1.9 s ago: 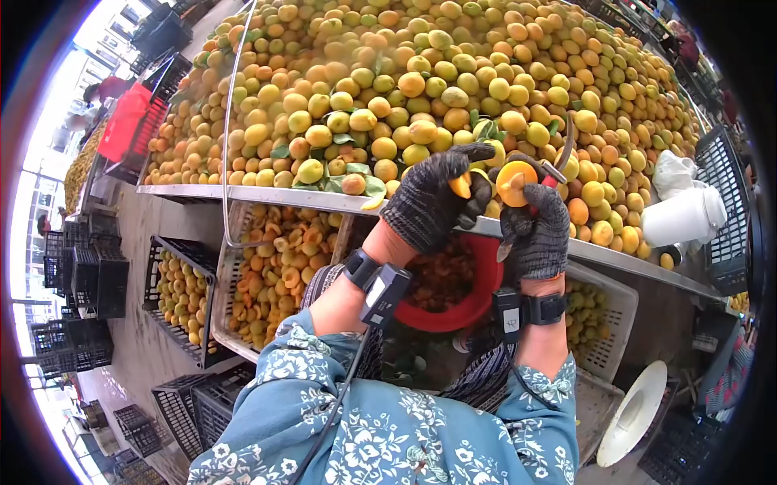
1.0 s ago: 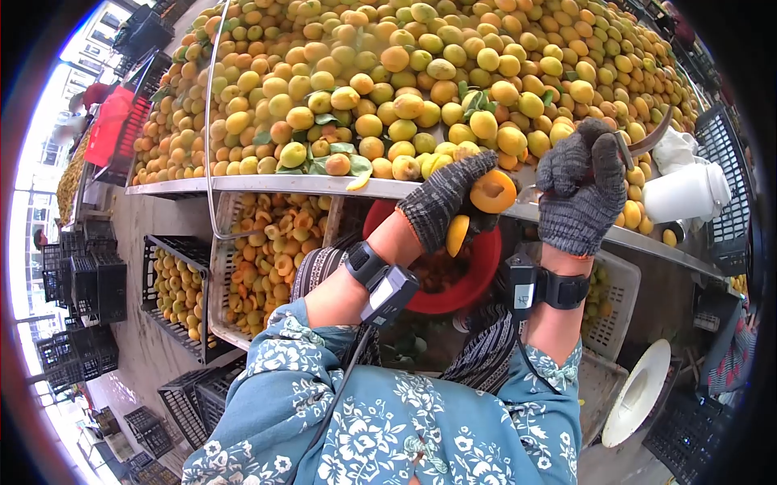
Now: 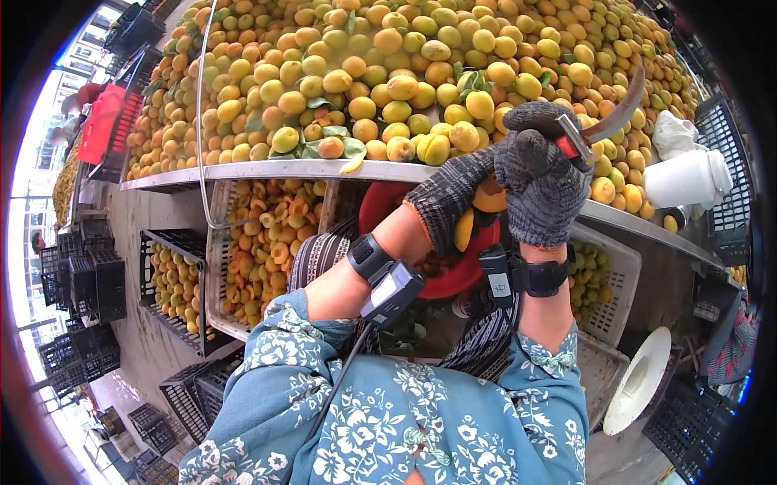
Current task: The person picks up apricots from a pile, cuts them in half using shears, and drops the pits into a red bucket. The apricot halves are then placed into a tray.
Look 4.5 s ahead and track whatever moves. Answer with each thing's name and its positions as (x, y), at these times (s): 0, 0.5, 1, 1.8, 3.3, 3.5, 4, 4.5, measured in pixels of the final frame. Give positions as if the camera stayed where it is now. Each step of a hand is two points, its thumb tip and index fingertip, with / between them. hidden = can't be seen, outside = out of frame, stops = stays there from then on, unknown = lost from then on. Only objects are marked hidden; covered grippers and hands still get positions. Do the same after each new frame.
red-handled curved knife: (574, 143) (576, 134) (510, 149) (552, 125) (460, 131) (462, 124) (462, 129) (465, 135)
orange apricot half with pit: (489, 196) (491, 192) (474, 167) hidden hidden hidden hidden hidden
orange apricot half: (464, 229) (467, 229) (460, 208) (249, 232) hidden hidden hidden hidden
yellow apricot: (504, 119) (504, 119) (504, 119) (504, 119) (431, 91) (437, 97) (438, 105) (457, 118)
left hand: (497, 190)/(518, 161) (493, 153)/(496, 171) (466, 130)/(484, 133) (255, 190)/(252, 180) (430, 88)/(440, 71) (442, 94)/(451, 87) (450, 101)/(457, 97) (443, 98)/(460, 103)
right hand: (525, 128)/(519, 113) (570, 118)/(545, 109) (487, 160)/(487, 145) (532, 127)/(542, 117) (455, 144)/(445, 140) (456, 138)/(446, 130) (457, 140)/(449, 129) (457, 147)/(467, 133)

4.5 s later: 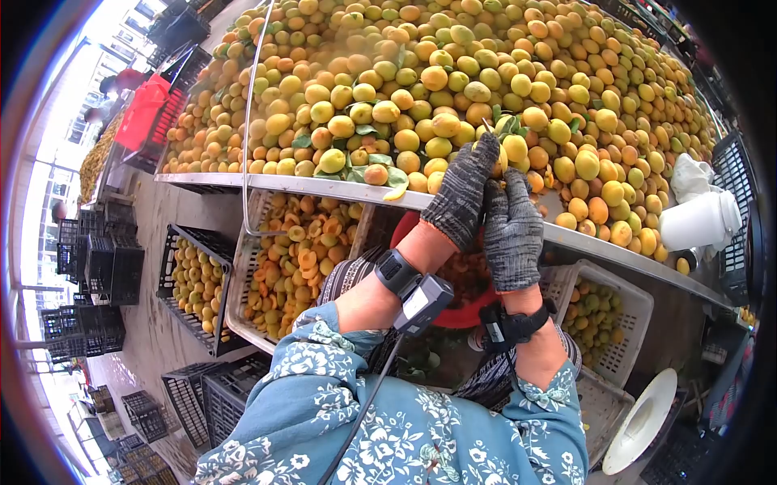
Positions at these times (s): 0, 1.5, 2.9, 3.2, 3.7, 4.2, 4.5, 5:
red-handled curved knife: (501, 177) (516, 169) (502, 184) (509, 180) (514, 175) (508, 172) (495, 181) (508, 175)
yellow apricot: (494, 159) (502, 153) (490, 157) (497, 161) (494, 153) (490, 149) (480, 151) (490, 151)
left hand: (486, 141)/(500, 147) (509, 147)/(512, 145) (494, 145)/(493, 144) (481, 143)/(498, 144) (507, 155)/(510, 152) (511, 151)/(502, 138) (475, 130)/(487, 138) (492, 160)/(501, 136)
right hand: (494, 188)/(503, 175) (506, 188)/(502, 177) (492, 208)/(484, 188) (495, 197)/(498, 182) (508, 208)/(502, 181) (501, 188)/(504, 179) (486, 194)/(485, 179) (495, 201)/(495, 181)

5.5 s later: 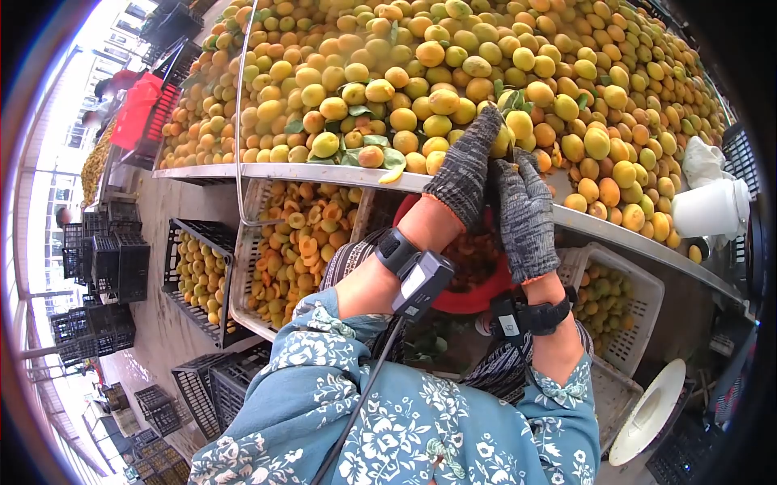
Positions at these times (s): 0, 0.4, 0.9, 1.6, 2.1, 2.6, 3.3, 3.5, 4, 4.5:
red-handled curved knife: (511, 155) (505, 166) (506, 165) (489, 161) (497, 165) (502, 163) (542, 159) (550, 158) (584, 160) (562, 157)
yellow apricot: (498, 139) (485, 131) (478, 124) (474, 130) (488, 142) (495, 146) (513, 180) (514, 182) (545, 175) (520, 166)
left hand: (494, 111)/(512, 127) (489, 113)/(501, 114) (494, 135)/(493, 124) (462, 102)/(477, 102) (478, 117)/(494, 124) (477, 117)/(491, 125) (513, 150)/(533, 149) (523, 159)/(534, 149) (399, 168)/(412, 172) (481, 176)/(487, 150)
right hand: (495, 175)/(494, 155) (491, 184)/(487, 169) (498, 178)/(498, 157) (489, 179)/(495, 155) (486, 176)/(480, 166) (498, 203)/(499, 177) (528, 166)/(531, 150) (536, 157)/(540, 147) (574, 163)/(554, 148) (548, 162)/(527, 141)

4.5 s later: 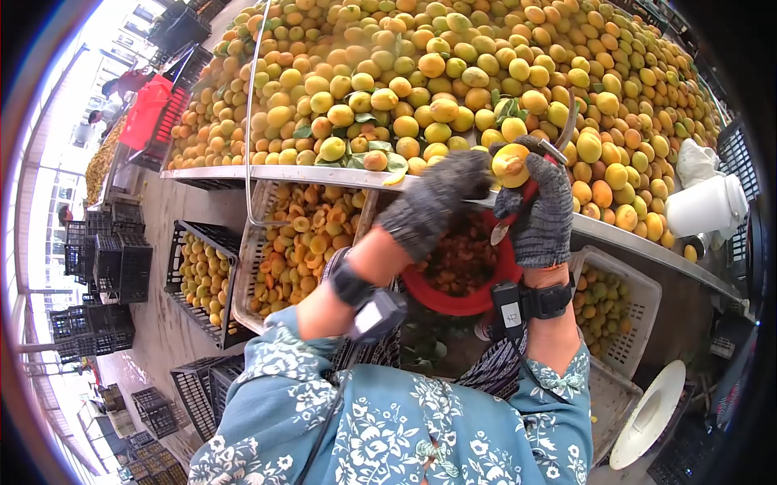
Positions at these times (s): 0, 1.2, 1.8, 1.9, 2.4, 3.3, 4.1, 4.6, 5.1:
red-handled curved knife: (550, 155) (625, 180) (593, 166) (605, 162) (601, 167) (635, 174) (621, 179) (608, 178) (585, 172)
yellow apricot: (511, 165) (531, 220) (523, 219) (524, 216) (525, 213) (537, 229) (522, 215) (528, 220) (530, 221)
left hand: (476, 175)/(482, 152) (529, 180)/(540, 202) (526, 229)/(531, 193) (529, 222)/(530, 189) (521, 210)/(525, 175) (545, 213)/(546, 218) (521, 212)/(534, 194) (537, 223)/(535, 186) (535, 209)/(538, 187)
right hand: (537, 160)/(518, 143) (591, 160)/(587, 146) (560, 146)/(559, 137) (578, 146)/(569, 140) (591, 147)/(575, 146) (616, 151)/(603, 146) (591, 156)/(586, 148) (570, 152)/(578, 144) (555, 156)/(568, 143)

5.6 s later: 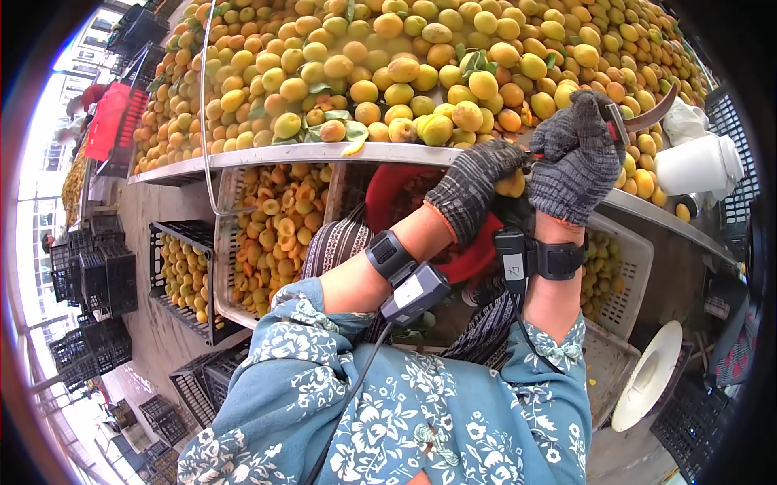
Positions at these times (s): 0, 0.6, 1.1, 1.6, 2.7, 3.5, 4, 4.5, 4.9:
red-handled curved knife: (616, 127) (632, 132) (629, 129) (595, 114) (605, 108) (554, 119) (610, 124) (587, 134) (560, 121)
yellow apricot: (511, 182) (508, 159) (506, 161) (509, 164) (492, 164) (494, 166) (495, 167) stops
left hand: (518, 173)/(522, 161) (503, 146)/(512, 133) (509, 143)/(512, 135) (511, 167)/(509, 133) (497, 162)/(505, 139) (508, 160)/(508, 150) (500, 178)/(498, 143) (507, 177)/(504, 141) (514, 178)/(508, 161)
right hand: (584, 98)/(582, 99) (606, 102)/(603, 103) (592, 95)/(591, 95) (545, 78)/(556, 74) (559, 95)/(548, 81) (496, 101)/(505, 89) (572, 97)/(567, 98) (521, 96)/(537, 90) (507, 94)/(516, 91)

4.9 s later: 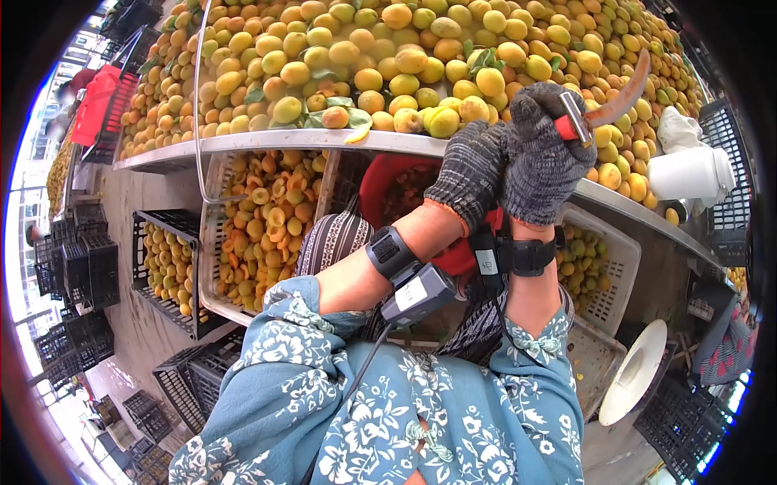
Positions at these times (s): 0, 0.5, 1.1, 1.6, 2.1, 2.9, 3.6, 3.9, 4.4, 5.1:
red-handled curved knife: (574, 124) (615, 128) (610, 132) (637, 131) (627, 128) (626, 131) (648, 152) (641, 150) (614, 144) (616, 129)
yellow apricot: (506, 165) (504, 163) (507, 158) (504, 142) (502, 150) (516, 157) (522, 159) (522, 161) (523, 172) hidden
left hand: (519, 175)/(515, 158) (514, 166)/(513, 135) (521, 158)/(521, 122) (504, 126)/(511, 121) (503, 133)/(513, 120) (525, 178)/(525, 134) (528, 173)/(539, 130) (530, 153)/(532, 135) (533, 171)/(528, 156) (522, 158)/(523, 138)
right hand: (526, 93)/(534, 91) (591, 100)/(571, 99) (602, 111)/(580, 109) (614, 101)/(604, 100) (593, 95)/(591, 95) (584, 97)/(587, 96) (610, 115)/(611, 110) (606, 112)/(601, 106) (557, 108)/(577, 101) (607, 145)/(599, 133)

